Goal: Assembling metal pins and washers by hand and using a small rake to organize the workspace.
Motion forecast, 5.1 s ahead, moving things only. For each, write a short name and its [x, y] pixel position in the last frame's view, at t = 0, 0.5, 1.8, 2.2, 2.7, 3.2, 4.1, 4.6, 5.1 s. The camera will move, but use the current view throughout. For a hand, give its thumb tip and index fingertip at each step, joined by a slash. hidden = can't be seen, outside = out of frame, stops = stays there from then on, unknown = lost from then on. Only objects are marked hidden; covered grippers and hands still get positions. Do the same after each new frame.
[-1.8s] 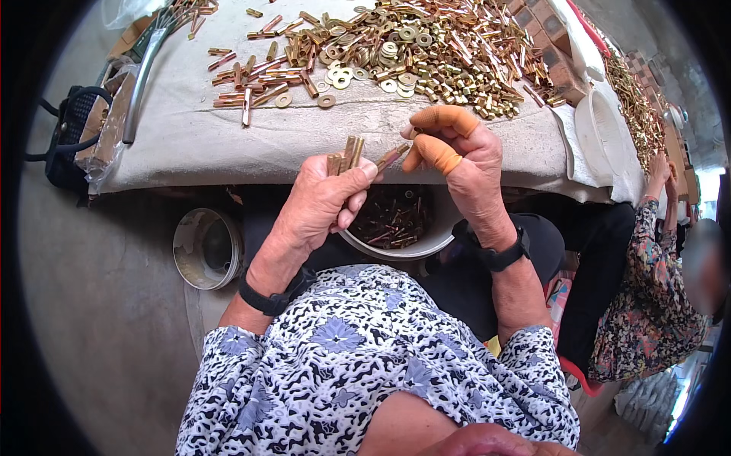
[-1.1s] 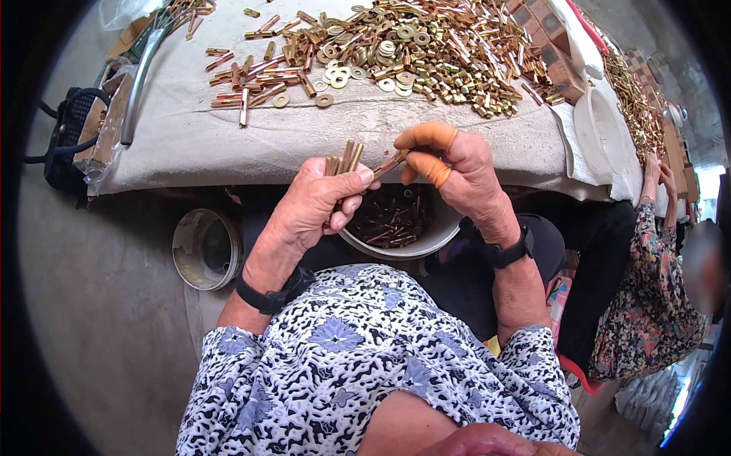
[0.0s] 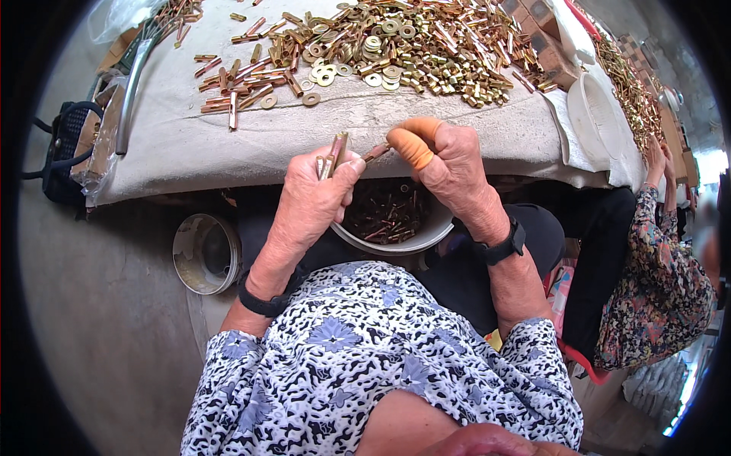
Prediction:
bunch of brass bolts: [332, 158] [328, 151] [314, 144] [326, 155] [327, 156] [335, 162] [310, 150] [304, 152] [303, 151]
brass bolt with sleeve: [376, 153] [376, 147] [358, 131] [371, 151] [372, 154] hidden hidden hidden hidden
left hand: [363, 160]/[359, 168] [357, 156]/[356, 167] [341, 143]/[351, 155] [352, 161]/[356, 164] [354, 162]/[358, 166] [363, 163]/[370, 158] [337, 146]/[351, 161] [335, 150]/[347, 152] [332, 148]/[343, 159]
right hand: [391, 140]/[390, 138] [397, 122]/[401, 123] [419, 128]/[404, 115] [396, 140]/[399, 138] [401, 133]/[401, 132] [372, 84]/[387, 89] [363, 97]/[380, 96] [380, 79]/[385, 82] [352, 133]/[346, 121]

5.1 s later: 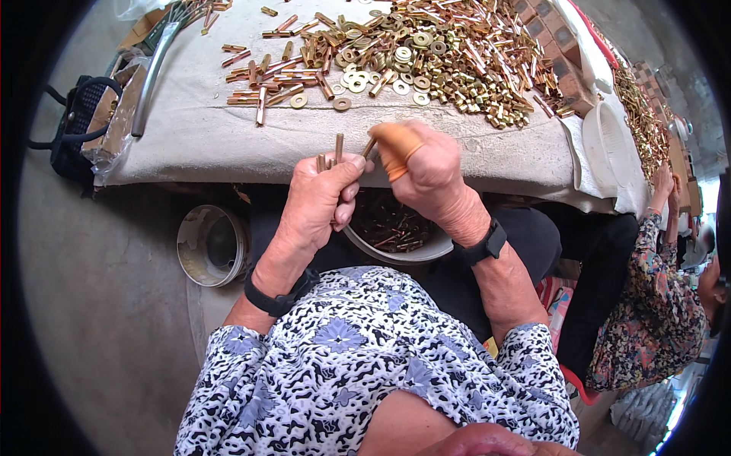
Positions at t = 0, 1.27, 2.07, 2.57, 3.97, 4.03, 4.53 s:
bunch of brass bolts: [330, 156] [331, 157] [308, 164] [325, 162] [328, 165] [328, 163] hidden
brass bolt with sleeve: [369, 147] [378, 141] [349, 151] [365, 153] [369, 155] stops
left hand: [359, 156]/[369, 167] [361, 157]/[368, 172] [339, 161]/[343, 178] [354, 162]/[356, 179] stops
right hand: [382, 144]/[378, 132] [397, 122]/[391, 112] [436, 92]/[440, 86] [431, 99]/[437, 98] [395, 151]/[384, 134] stops

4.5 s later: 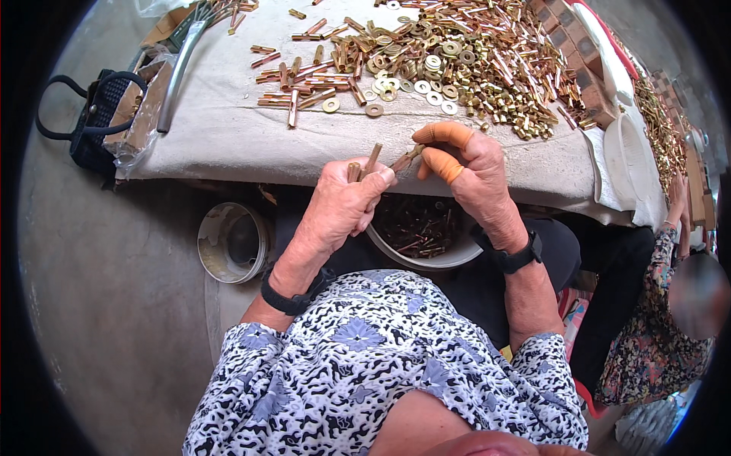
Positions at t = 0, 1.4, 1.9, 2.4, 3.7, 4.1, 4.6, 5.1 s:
bunch of brass bolts: hidden [368, 167] [371, 170] [372, 169] [383, 166] [370, 154] [394, 181] [401, 197]
brass bolt with sleeve: [404, 160] [411, 159] [411, 164] [416, 165] [425, 162] [410, 144] [433, 183] [441, 191]
right hand: [426, 156]/[415, 141] [429, 143]/[433, 147] [429, 147]/[426, 145] [429, 158]/[429, 145] [457, 127]/[446, 133] [485, 139]/[458, 118] [448, 166]/[446, 158] [468, 187]/[458, 169]

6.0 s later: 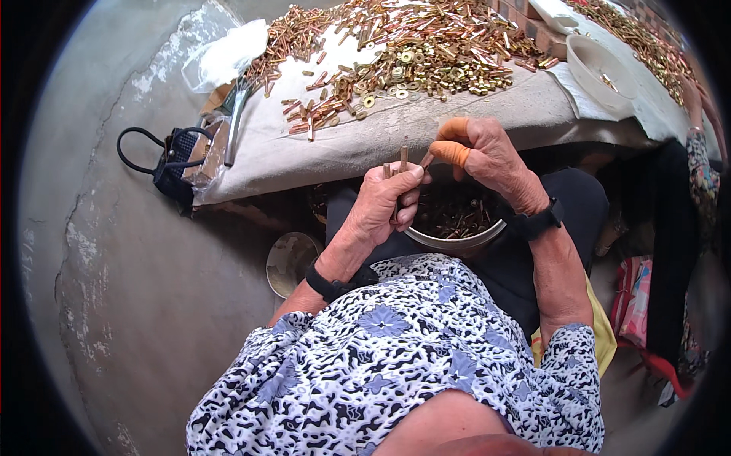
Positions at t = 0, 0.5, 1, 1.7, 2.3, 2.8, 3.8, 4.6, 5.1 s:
bunch of brass bolts: [395, 166] [391, 169] [379, 169] [349, 160] [346, 173] [337, 176] [332, 177] [323, 172] [349, 174]
brass bolt: hidden hidden [388, 155] [371, 139] [371, 141] [359, 143] [362, 146] [352, 143] [385, 151]
brass washer: hidden hidden hidden [375, 128] [373, 132] [353, 129] [357, 147] [349, 154] [376, 163]
copper-colored sleeve: hidden hidden hidden hidden hidden hidden hidden [371, 108] [396, 116]
left hand: [419, 168]/[424, 180] [410, 169]/[416, 182] [395, 163]/[404, 169] [366, 146]/[381, 152] [362, 149]/[374, 153] [352, 151]/[361, 151] [351, 155]/[362, 160] [341, 157]/[359, 161] [371, 162]/[382, 173]
right hand: [434, 148]/[437, 149] [429, 152]/[435, 156] [402, 119]/[408, 120] [380, 123]/[380, 120] [376, 136]/[373, 125] [359, 130]/[353, 121] [353, 149]/[355, 147] [374, 119]/[383, 113] [394, 113]/[397, 99]

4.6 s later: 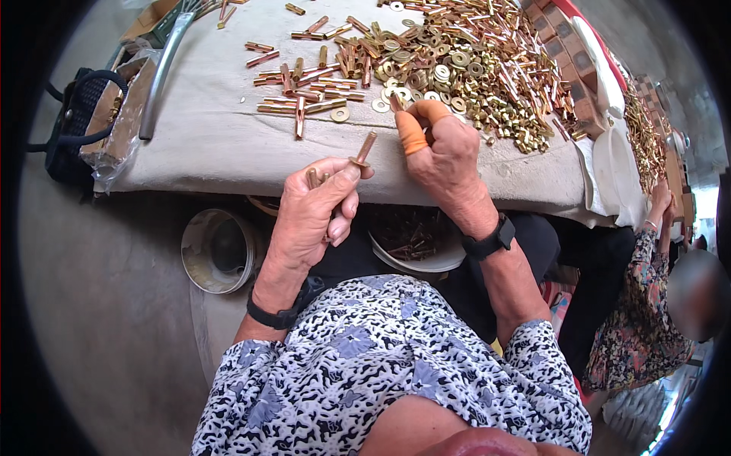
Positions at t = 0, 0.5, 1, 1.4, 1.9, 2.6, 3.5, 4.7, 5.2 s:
bunch of brass bolts: [316, 180] [349, 185] [365, 187] [374, 182] [375, 183] [378, 187] [378, 187] [384, 194] [383, 191]
brass bolt: [365, 148] [402, 167] [407, 186] [429, 174] [427, 179] [431, 181] [433, 182] [433, 193] [435, 188]
brass washer: [359, 163] [388, 180] hidden hidden hidden hidden hidden hidden hidden
copper-colored sleeve: [396, 103] [434, 134] hidden hidden hidden hidden hidden hidden hidden
left hand: [351, 168]/[368, 172] [386, 180]/[390, 191] [403, 178]/[408, 185] [410, 182]/[409, 190] [408, 184]/[408, 191] [412, 189]/[408, 194] [413, 190]/[410, 198] [419, 198]/[414, 202] [418, 197]/[412, 202]
right hand: [397, 119]/[410, 115] [440, 135]/[438, 108] [427, 169]/[428, 173] [482, 136]/[489, 135] [450, 177]/[442, 164] [448, 177]/[442, 170] [466, 166]/[460, 168] [449, 185]/[450, 181] [458, 179]/[455, 182]

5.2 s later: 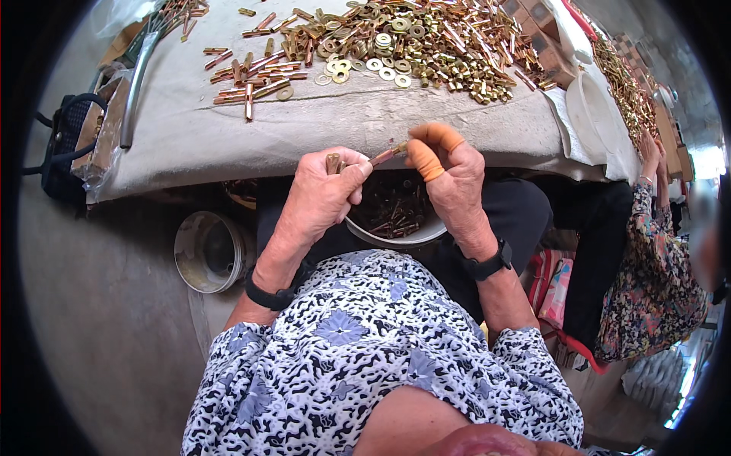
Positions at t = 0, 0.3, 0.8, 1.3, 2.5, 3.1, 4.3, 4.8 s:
bunch of brass bolts: [335, 164] [334, 165] [333, 168] [344, 171] [327, 178] [333, 167] [354, 126] [356, 126]
brass bolt: hidden hidden hidden hidden [365, 163] [379, 136] [404, 107] [405, 110]
brass washer: hidden hidden hidden hidden hidden [374, 148] [393, 120] [394, 120]
left hand: [370, 164]/[368, 173] [370, 165]/[369, 172] [366, 165]/[366, 172] [376, 174]/[381, 179] [357, 167]/[371, 169] [367, 144]/[382, 156] [389, 121]/[391, 135] [389, 122]/[391, 136]
right hand: [410, 140]/[410, 146] [413, 139]/[413, 153] [402, 139]/[410, 160] [421, 143]/[421, 155] [375, 153]/[373, 145] [416, 115]/[420, 94] [447, 75]/[438, 63] [441, 81]/[437, 62]

